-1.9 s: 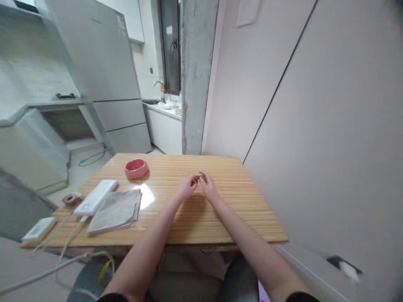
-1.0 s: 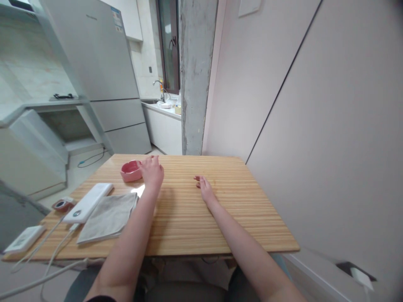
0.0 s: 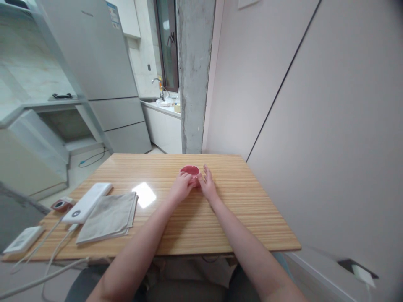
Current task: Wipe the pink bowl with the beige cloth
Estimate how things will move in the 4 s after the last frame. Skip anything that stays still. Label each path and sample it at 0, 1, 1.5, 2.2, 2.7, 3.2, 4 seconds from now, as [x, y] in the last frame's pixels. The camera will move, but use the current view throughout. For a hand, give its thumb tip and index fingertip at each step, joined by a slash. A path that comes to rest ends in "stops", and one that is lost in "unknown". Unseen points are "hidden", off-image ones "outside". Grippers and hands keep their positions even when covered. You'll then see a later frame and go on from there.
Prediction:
beige cloth: [110, 216] [116, 215] [173, 198] [196, 176] [194, 171] [194, 175] [195, 175]
left hand: [195, 181]/[193, 183] [107, 207]/[103, 201] [175, 189]/[178, 169] [190, 178]/[192, 178] [186, 169]/[179, 164] [188, 169]/[180, 162] [191, 171]/[182, 163]
right hand: [199, 175]/[204, 165] [205, 173]/[200, 171] [190, 187]/[197, 167] [191, 193]/[191, 185] [190, 181]/[188, 173] [192, 183]/[186, 181] [194, 185]/[187, 177]

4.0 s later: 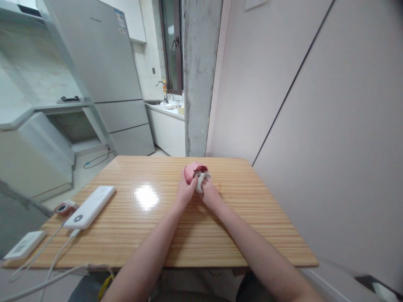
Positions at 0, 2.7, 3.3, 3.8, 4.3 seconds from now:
pink bowl: [194, 172] [189, 172] [189, 174] [191, 178] [197, 185]
left hand: [196, 176]/[187, 166] [189, 171]/[186, 167] [190, 175]/[187, 168] [188, 172]/[188, 171] [198, 175]/[198, 173]
right hand: [199, 189]/[192, 181] [199, 187]/[193, 184] [197, 194]/[192, 188] [204, 187]/[194, 176] [207, 185]/[201, 180]

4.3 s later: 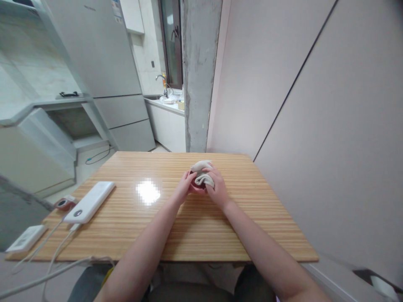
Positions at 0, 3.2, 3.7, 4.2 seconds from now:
beige cloth: [202, 174] [215, 163] [215, 164] [218, 166]
right hand: [207, 181]/[201, 176] [217, 170]/[210, 170] [214, 170]/[209, 168] [219, 169]/[214, 165]

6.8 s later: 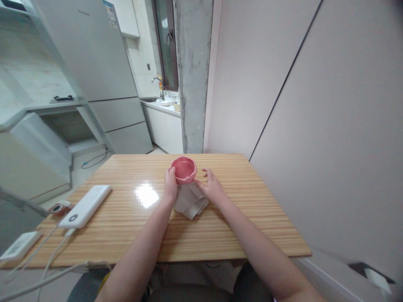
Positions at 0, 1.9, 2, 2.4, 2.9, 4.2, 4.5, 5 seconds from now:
pink bowl: [184, 170] [239, 168] stops
beige cloth: [191, 201] [187, 178] [187, 179] [188, 184] [189, 180] [192, 180] [192, 180] [187, 182]
right hand: [193, 182]/[197, 172] [212, 166]/[207, 168] unknown

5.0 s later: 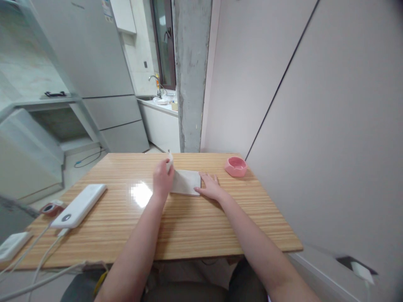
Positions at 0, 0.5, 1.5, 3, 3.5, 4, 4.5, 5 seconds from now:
pink bowl: [236, 167] [236, 167] [236, 167] [179, 167] [132, 166] [131, 171] stops
beige cloth: [184, 181] [192, 183] [255, 200] [255, 200] [255, 200] [246, 199] [158, 194] [122, 203]
left hand: [171, 169]/[172, 163] [190, 174]/[191, 176] [192, 183]/[195, 184] [178, 176]/[177, 173] [139, 173]/[137, 171] [138, 176]/[133, 171] [149, 192]/[146, 175] [172, 180]/[172, 181]
right hand: [196, 187]/[199, 173] [200, 181]/[194, 172] [191, 179]/[188, 172] [196, 177]/[197, 166] [227, 183]/[231, 178] [227, 193]/[226, 194] [176, 184]/[175, 181] [197, 172]/[195, 171]

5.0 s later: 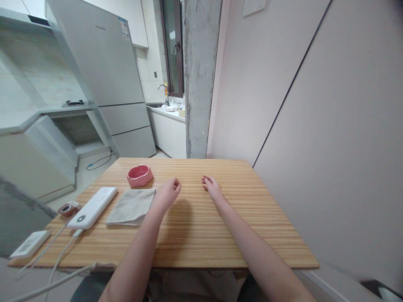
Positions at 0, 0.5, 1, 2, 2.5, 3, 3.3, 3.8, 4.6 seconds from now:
pink bowl: [140, 176] [140, 176] [140, 176] [200, 182] [199, 183] [199, 183] [198, 183] [197, 182] [194, 173]
beige cloth: [132, 207] [132, 207] [132, 207] [132, 207] [132, 207] [178, 190] [205, 192] [203, 181] [201, 182]
left hand: [179, 186]/[180, 186] [207, 188]/[212, 185] [154, 172]/[147, 168] [200, 193]/[202, 184] [134, 200]/[122, 193] [179, 191]/[183, 169] [198, 175]/[196, 160] [193, 180]/[194, 185] [193, 174]/[189, 165]
right hand: [204, 178]/[202, 177] [201, 181]/[199, 179] [209, 174]/[205, 177] [206, 179]/[206, 175] [216, 174]/[211, 172] [195, 193]/[198, 170] [205, 181]/[202, 178] [197, 195]/[196, 189] [201, 190]/[195, 187]

